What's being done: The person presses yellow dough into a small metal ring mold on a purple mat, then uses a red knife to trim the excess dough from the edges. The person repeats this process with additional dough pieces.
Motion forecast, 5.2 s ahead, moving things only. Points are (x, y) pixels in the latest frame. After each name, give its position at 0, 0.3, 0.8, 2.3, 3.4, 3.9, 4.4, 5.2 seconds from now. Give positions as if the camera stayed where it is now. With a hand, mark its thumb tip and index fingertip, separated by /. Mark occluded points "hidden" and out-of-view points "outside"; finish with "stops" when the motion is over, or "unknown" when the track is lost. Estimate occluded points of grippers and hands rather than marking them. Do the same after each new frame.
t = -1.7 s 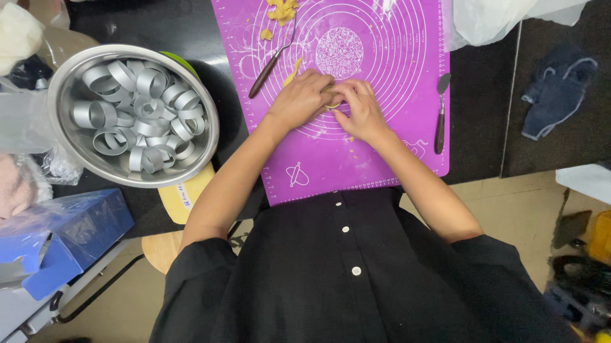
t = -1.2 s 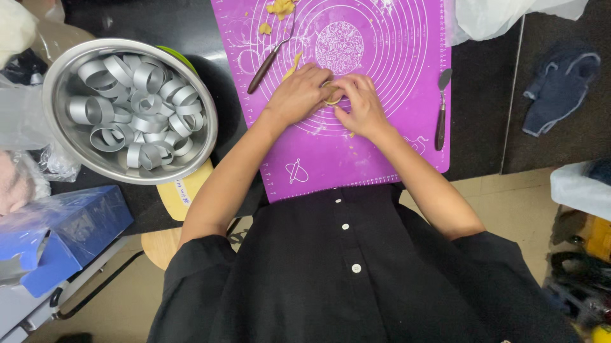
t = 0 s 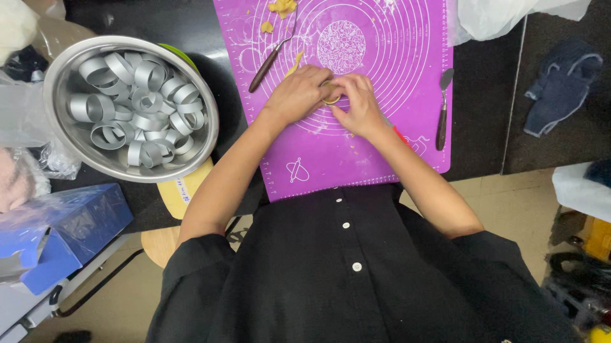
metal ring mold lined with yellow dough: (330, 92) (330, 93) (330, 91) (339, 93) (317, 115) (317, 115) (310, 117) (314, 124)
red-handled knife: (400, 135) (400, 135) hidden (394, 127) (363, 132) (356, 137) (353, 139) (362, 141)
left hand: (330, 99)/(332, 88) (327, 100)/(330, 89) (331, 98)/(329, 88) (345, 107)/(322, 66) (328, 125)/(301, 95) (327, 132)/(301, 101) (318, 137)/(301, 102) (306, 132)/(306, 104)
right hand: (335, 104)/(334, 82) (333, 104)/(334, 82) (336, 105)/(336, 79) (397, 133)/(404, 127) (370, 142)/(367, 123) (362, 146)/(359, 126) (357, 148)/(354, 129) (365, 150)/(361, 131)

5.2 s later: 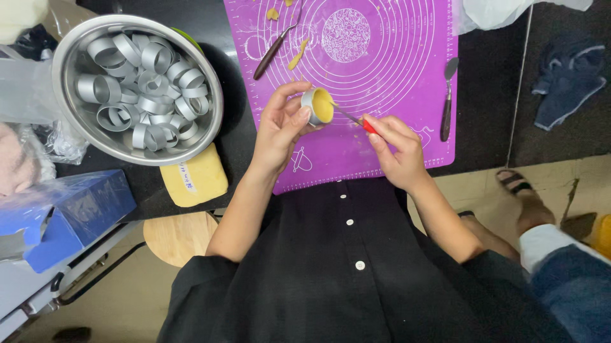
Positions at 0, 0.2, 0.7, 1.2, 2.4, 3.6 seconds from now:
metal ring mold lined with yellow dough: (318, 106) (321, 106) (322, 109) (322, 108) (320, 114) (360, 83)
red-handled knife: (366, 125) (357, 129) (366, 126) (363, 128) (372, 131) (365, 105)
left hand: (309, 113)/(310, 87) (319, 121)/(314, 87) (316, 119)/(321, 91) (316, 117)/(320, 88) (301, 111)/(326, 99) (363, 101)/(357, 49)
right hand: (369, 135)/(365, 115) (364, 139)/(360, 118) (370, 136)/(365, 117) (369, 138)/(364, 118) (376, 139)/(372, 122) (394, 89)/(416, 52)

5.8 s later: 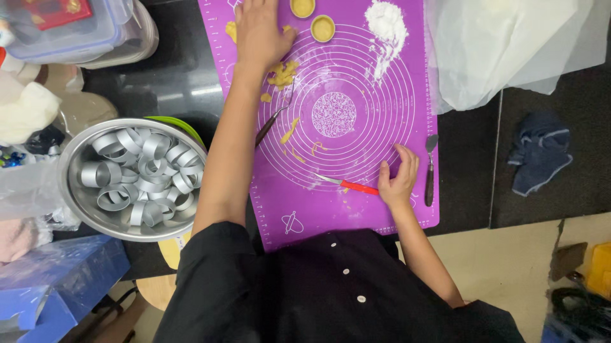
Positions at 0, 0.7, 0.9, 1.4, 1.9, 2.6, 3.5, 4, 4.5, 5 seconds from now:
metal ring mold lined with yellow dough: (303, 6) hidden hidden hidden hidden hidden hidden hidden (305, 19) (317, 185)
lump of yellow dough: hidden (260, 59) (256, 77) (250, 91) stops
strip of yellow dough trimming: (289, 131) (289, 131) (289, 131) (288, 134) hidden hidden (290, 154) stops
right hand: (384, 162)/(397, 146) (386, 160)/(398, 145) (384, 154)/(395, 140) (291, 148)/(293, 124) (302, 159)/(304, 145) (327, 160)/(324, 157) (308, 110)/(310, 108) (306, 62)/(308, 43) (274, 36)/(286, 8) (310, 223)/(327, 195)

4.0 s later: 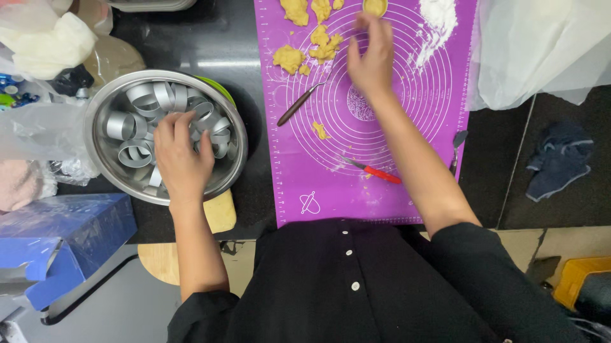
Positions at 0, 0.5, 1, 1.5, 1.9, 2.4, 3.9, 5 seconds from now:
metal ring mold lined with yellow dough: hidden outside (352, 172) (373, 210) (373, 211) (372, 189) (371, 140) (370, 141)
left hand: (206, 134)/(192, 113) (245, 141)/(224, 122) (342, 189)/(358, 147) (363, 233)/(382, 183) (362, 233)/(381, 182) (357, 185)/(375, 169) (361, 152)/(367, 144) (360, 143)/(368, 137)
right hand: (350, 36)/(357, 15) (326, 2)/outside (349, 198)/(386, 166) (370, 221)/(399, 220) (370, 221)/(391, 225) (373, 211)/(403, 187) (376, 154)/(376, 134) (374, 152)/(374, 133)

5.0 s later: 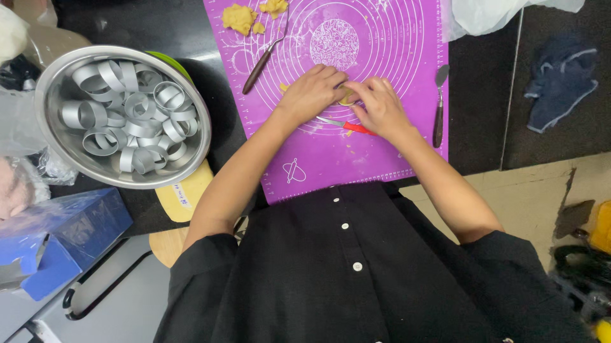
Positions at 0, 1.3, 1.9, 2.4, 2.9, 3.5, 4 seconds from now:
left hand: (335, 98)/(343, 90) (342, 88)/(338, 86) (344, 87)/(338, 85) (341, 90)/(338, 86) (341, 89)/(338, 85) (347, 89)/(339, 87) (345, 92)/(338, 87)
right hand: (353, 105)/(347, 84) (353, 89)/(359, 68) (352, 89)/(355, 68) (350, 88)/(350, 67) (347, 86)/(346, 67) (352, 90)/(361, 67) (352, 94)/(364, 71)

